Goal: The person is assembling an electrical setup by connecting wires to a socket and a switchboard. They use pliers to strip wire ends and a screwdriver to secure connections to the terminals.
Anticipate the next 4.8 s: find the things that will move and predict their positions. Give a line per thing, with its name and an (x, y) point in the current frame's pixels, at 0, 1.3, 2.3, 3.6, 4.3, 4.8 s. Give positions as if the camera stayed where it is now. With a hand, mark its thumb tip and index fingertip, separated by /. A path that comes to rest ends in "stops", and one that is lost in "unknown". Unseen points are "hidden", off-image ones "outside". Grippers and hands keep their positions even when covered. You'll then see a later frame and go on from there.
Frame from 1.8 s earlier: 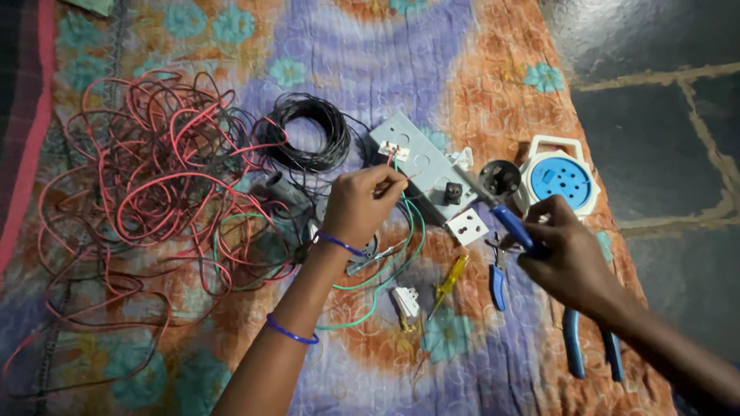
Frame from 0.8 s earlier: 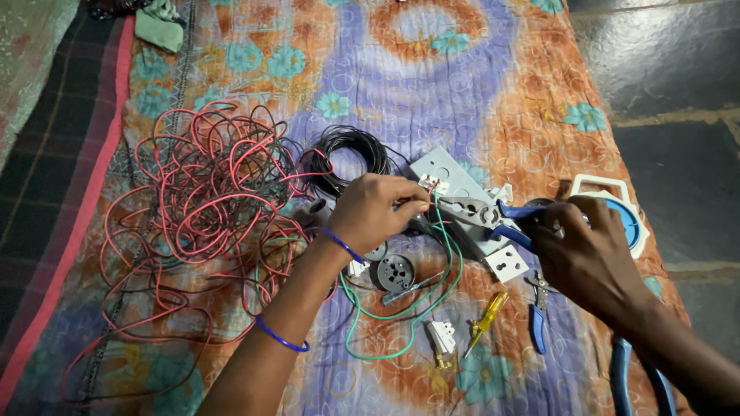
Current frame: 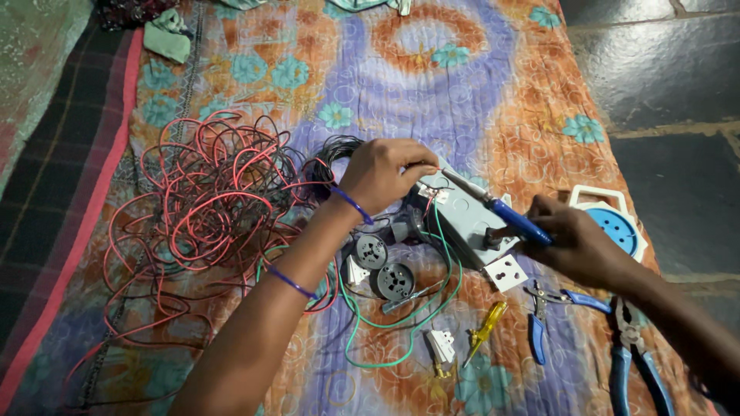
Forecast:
blue-handled combination pliers: (497, 207) (541, 188) (514, 232) (507, 232) (509, 201) (515, 224)
thin black wire: (437, 176) (440, 179) (433, 187) (440, 191) (437, 187) (438, 182)
left hand: (432, 170)/(431, 165) (426, 177)/(431, 182) (426, 187)/(433, 182) (430, 189)/(439, 186) (435, 178)/(437, 184) (432, 182)/(437, 182)
right hand: (515, 252)/(508, 242) (551, 220)/(554, 202) (532, 271)/(527, 267) (537, 269)/(524, 280) (544, 240)/(549, 212) (531, 267)/(522, 272)

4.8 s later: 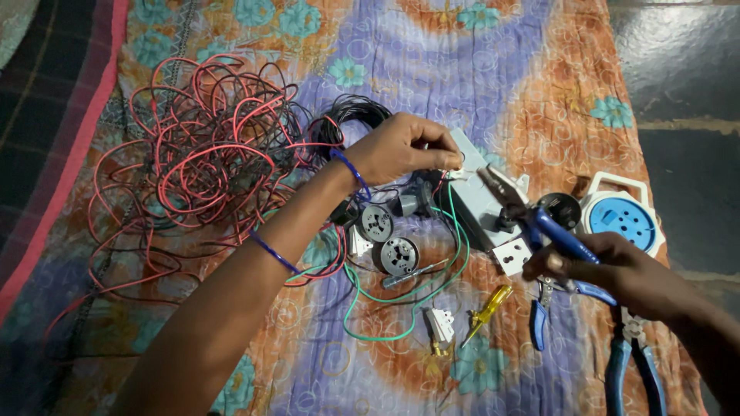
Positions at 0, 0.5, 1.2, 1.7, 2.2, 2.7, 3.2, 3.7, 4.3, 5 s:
blue-handled combination pliers: (534, 217) (530, 220) (532, 221) (536, 206) (582, 179) (535, 217) (535, 217) (538, 214) (547, 190) (595, 186)
thin black wire: (459, 165) (461, 168) (462, 170) (460, 173) (461, 163) (458, 176) (459, 188) (459, 183) (460, 182) (461, 152)
left hand: (453, 165)/(457, 165) (450, 166)/(458, 162) (454, 170)/(462, 161) (459, 160)/(464, 156) (466, 154)/(470, 154) (457, 164)/(463, 157) (461, 173)/(468, 160) (460, 168)/(468, 159) (463, 169)/(460, 173) (457, 150)/(443, 129)
right hand: (548, 264)/(535, 268) (555, 266)/(543, 270) (556, 271)/(553, 278) (578, 259)/(575, 247) (588, 214)/(585, 198) (564, 272)/(541, 264) (569, 265)/(552, 281) (571, 272)/(583, 290) (617, 223)/(600, 201) (600, 239)/(587, 219)

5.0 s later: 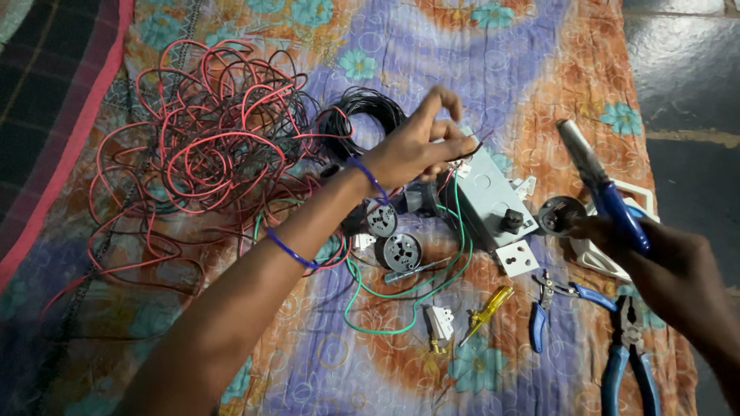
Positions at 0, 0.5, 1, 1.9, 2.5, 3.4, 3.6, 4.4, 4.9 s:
blue-handled combination pliers: (604, 191) (571, 207) (540, 212) (542, 217) (561, 210) (554, 240) (555, 241) (565, 230) (585, 274)
thin black wire: (475, 149) (470, 152) (465, 179) (465, 193) (474, 188) (472, 189) (471, 192) (472, 187) (467, 163)
left hand: (471, 147)/(458, 125) (460, 168)/(467, 163) (458, 187)/(459, 188) (457, 197)/(456, 199) (466, 184)/(461, 202) (460, 194)/(465, 197) (458, 197)/(463, 198) (463, 192)/(464, 199) (461, 172)/(470, 177)
right hand: (604, 244)/(593, 223) (582, 255)/(571, 241) (564, 251)/(561, 231) (587, 250)/(576, 232) (606, 231)/(600, 215) (580, 285)/(573, 280) (583, 285)/(577, 283) (596, 269)/(596, 249) (626, 307)/(626, 291)

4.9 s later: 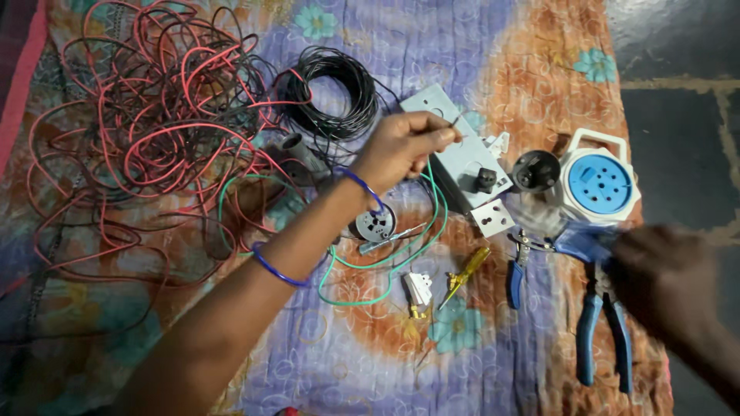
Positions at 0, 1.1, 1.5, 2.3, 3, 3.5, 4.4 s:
blue-handled combination pliers: (569, 235) (496, 305) stops
thin black wire: (453, 125) (464, 172) (465, 191) (470, 184) (484, 189) (490, 193) (495, 187)
thin red wire: hidden (459, 215) (465, 221) (480, 220) (479, 226) (468, 229) (465, 227)
left hand: (447, 136)/(456, 141) (467, 179)/(468, 175) (463, 193)/(461, 187) (467, 187)/(464, 183) (475, 182)/(471, 178) (476, 176)/(473, 162) (488, 167)/(483, 175)
right hand: (607, 264)/(608, 249) (482, 213)/(486, 210) (481, 208)/(486, 202) (492, 196)/(491, 197) (490, 195)/(488, 194) (493, 198)/(497, 196) (496, 191)/(500, 190)

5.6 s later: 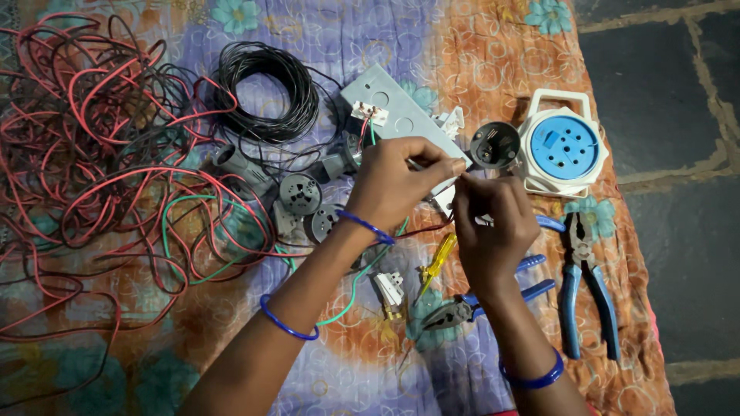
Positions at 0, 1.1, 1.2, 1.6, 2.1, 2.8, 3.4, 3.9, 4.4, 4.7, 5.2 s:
thin black wire: (461, 176) (463, 202) stops
thin red wire: (428, 229) (434, 224) (433, 226) (440, 224) (435, 225) (436, 222) (441, 220) (437, 224) (444, 222) (435, 221) (435, 224)
left hand: (459, 166)/(448, 165) (436, 171)/(435, 150) (434, 179)/(459, 154) (442, 179)/(441, 175) (437, 174)/(448, 148) (454, 155)/(443, 181) (454, 181)/(447, 178) (446, 175)/(436, 164) (449, 180)/(440, 181) (443, 169)/(438, 186) (437, 180)/(442, 167)

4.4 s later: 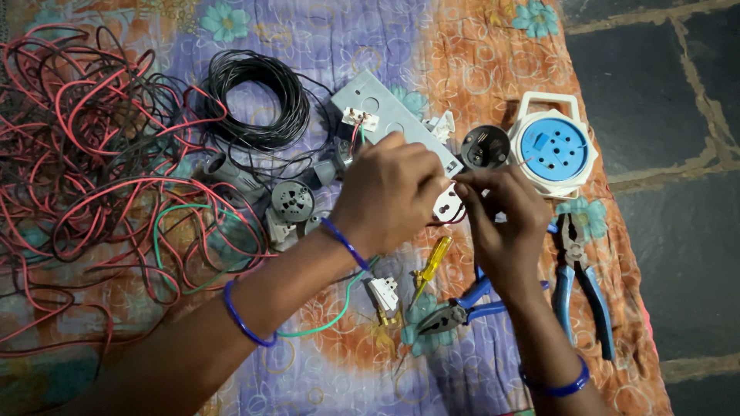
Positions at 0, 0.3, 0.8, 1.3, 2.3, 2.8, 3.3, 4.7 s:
thin red wire: (436, 224) (428, 224) (428, 227) (430, 230) (434, 233) (434, 229) (429, 230) (422, 235)
left hand: (440, 183)/(431, 184) (434, 173)/(430, 189) (428, 183)/(432, 170) (409, 173)/(399, 173) (436, 192)/(443, 177) (445, 189)/(431, 193) (439, 183)/(435, 175) (433, 188)/(432, 162)

